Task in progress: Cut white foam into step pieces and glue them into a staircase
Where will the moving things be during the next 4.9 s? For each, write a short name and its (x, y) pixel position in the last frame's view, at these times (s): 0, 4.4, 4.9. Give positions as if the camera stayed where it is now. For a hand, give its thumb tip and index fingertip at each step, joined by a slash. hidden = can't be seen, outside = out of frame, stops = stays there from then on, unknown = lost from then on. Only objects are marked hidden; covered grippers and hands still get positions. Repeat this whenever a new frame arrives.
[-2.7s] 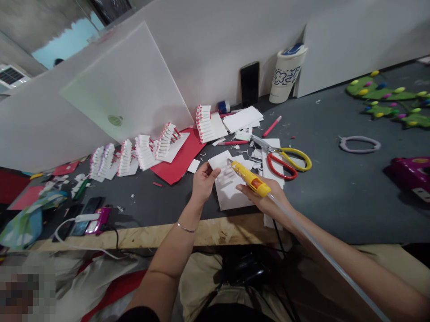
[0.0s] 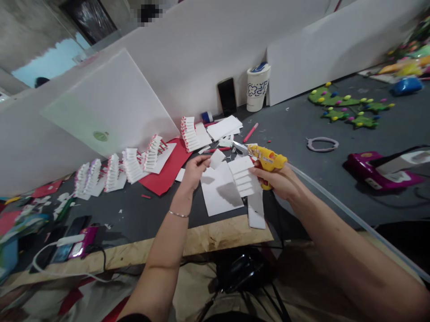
yellow hot glue gun: (267, 159) (260, 164) (259, 163)
small white foam step piece: (217, 159) (230, 166) (230, 165)
left hand: (212, 160)/(212, 159) (226, 163)/(225, 160) (226, 162)/(225, 159)
right hand: (247, 168)/(254, 168) (241, 175)/(243, 173) (242, 174)/(243, 171)

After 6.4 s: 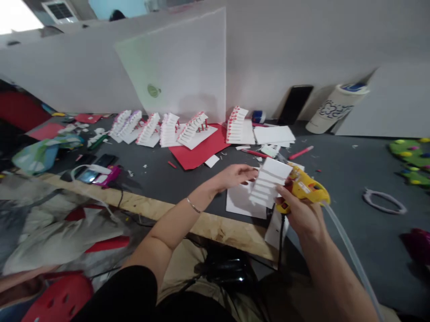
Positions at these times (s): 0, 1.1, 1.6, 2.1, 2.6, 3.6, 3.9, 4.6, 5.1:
yellow hot glue gun: (307, 189) (300, 181) (306, 181) (310, 182) (311, 183) (309, 185) (305, 183) (315, 181) (314, 183)
plain white foam staircase: (268, 183) (264, 187) (260, 184) (250, 187) (247, 190) (247, 190) (247, 190) (249, 185) (232, 188)
small white foam step piece: (212, 161) (212, 161) (212, 161) (212, 161) (212, 161) (210, 163) (237, 169) (280, 177) (277, 179)
left hand: (262, 172)/(260, 175) (257, 187)/(254, 188) (254, 185)/(246, 186) (243, 184)/(241, 182) (218, 166)/(219, 166) (207, 165)/(208, 161) (236, 171)/(238, 171) (252, 200)/(247, 174) (231, 198)/(228, 180)
right hand: (276, 185)/(284, 182) (277, 180)/(277, 180) (282, 178)/(284, 180) (284, 178)/(286, 179) (285, 179)/(287, 180) (281, 181)/(284, 182) (282, 181)/(281, 182) (285, 180)/(292, 179) (282, 181)/(287, 181)

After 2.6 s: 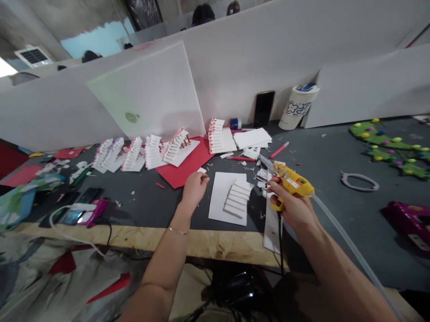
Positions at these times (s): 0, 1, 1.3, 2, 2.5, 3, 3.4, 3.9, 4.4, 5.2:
yellow hot glue gun: (292, 182) (291, 184) (287, 183) (295, 179) (295, 182) (278, 186) (278, 183) (283, 182) (273, 193) (275, 190)
plain white foam staircase: (238, 199) (238, 199) (238, 199) (240, 193) (223, 201) (231, 212) (231, 212) (231, 212) (231, 212) (225, 205)
small white foam step piece: (202, 171) (199, 178) (223, 181) (263, 182) (261, 185) (251, 195) (249, 189) (236, 177) (221, 169) (203, 174)
left hand: (207, 180)/(209, 179) (197, 180)/(197, 176) (223, 183)/(226, 183) (246, 207)/(236, 183) (226, 210)/(219, 193) (243, 193)/(240, 193) (242, 190)/(244, 188) (232, 180)/(226, 181) (216, 171)/(213, 170) (228, 196)/(217, 187)
right hand: (268, 182)/(272, 182) (265, 186)/(270, 185) (266, 186)/(267, 185) (269, 183)/(276, 181) (267, 186)/(272, 183) (255, 192)/(258, 190) (257, 187)/(259, 187) (261, 185)/(263, 185) (259, 194)/(253, 200) (262, 190)/(255, 198)

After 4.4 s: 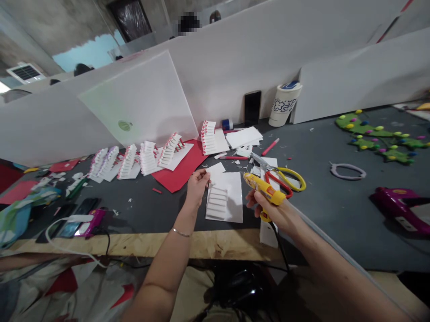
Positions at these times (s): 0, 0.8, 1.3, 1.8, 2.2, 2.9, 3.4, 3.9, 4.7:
yellow hot glue gun: (265, 190) (267, 186) (252, 194) (247, 205) stops
plain white foam staircase: (217, 202) (219, 204) (223, 189) (226, 195) stops
small white foam step piece: (215, 170) (199, 176) stops
left hand: (210, 173)/(208, 172) (224, 196)/(213, 188) (228, 184)/(221, 178) (236, 191)/(228, 184) stops
right hand: (252, 191)/(248, 198) (254, 188)/(249, 196) (240, 198)/(239, 203) (237, 210)/(242, 213) (237, 211)/(241, 214) (236, 211)/(241, 214) (237, 210)/(241, 213) (237, 210)/(241, 213) (237, 208)/(247, 213)

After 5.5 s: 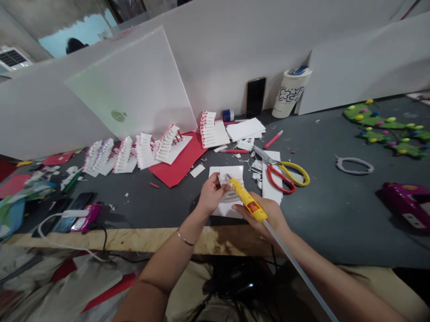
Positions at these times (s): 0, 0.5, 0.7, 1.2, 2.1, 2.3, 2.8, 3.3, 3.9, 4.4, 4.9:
yellow hot glue gun: (249, 200) (254, 200) (256, 199) (260, 192) (267, 180) (272, 178) (276, 175) (271, 176) (266, 176) (260, 180) (260, 182)
plain white foam staircase: (228, 191) (229, 190) (229, 190) (230, 186) (239, 192) (243, 188) (248, 187) (246, 190) (244, 192) (239, 196) (239, 196)
small white foam step piece: (198, 170) (198, 170) (198, 170) (198, 170) (198, 170) (198, 170) (198, 170) (213, 151) (204, 164) (222, 172) (229, 176)
left hand: (235, 185)/(227, 178) (233, 184)/(227, 177) (232, 183)/(227, 175) (232, 183)/(226, 174) (238, 188)/(235, 180) (212, 171)/(210, 169) (197, 171)/(198, 173) (213, 158)/(205, 153) (204, 161)/(214, 162) (216, 171)/(211, 171) (220, 176)/(213, 177)
right hand: (233, 205)/(246, 210) (238, 203)/(252, 210) (240, 202)/(255, 210) unknown

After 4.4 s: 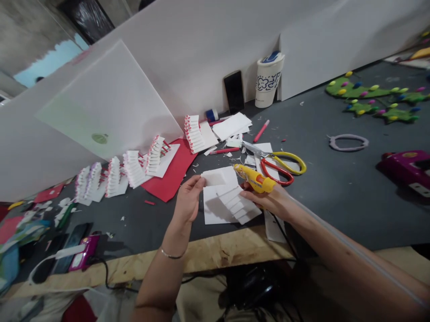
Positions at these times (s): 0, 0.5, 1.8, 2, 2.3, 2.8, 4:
small white foam step piece: (214, 179) (222, 182) stops
left hand: (206, 179)/(203, 180) (213, 184)/(206, 185) (215, 187)/(207, 190) (215, 187)/(206, 190) (215, 187)/(207, 190) (215, 187)/(206, 192) (214, 185)/(213, 187)

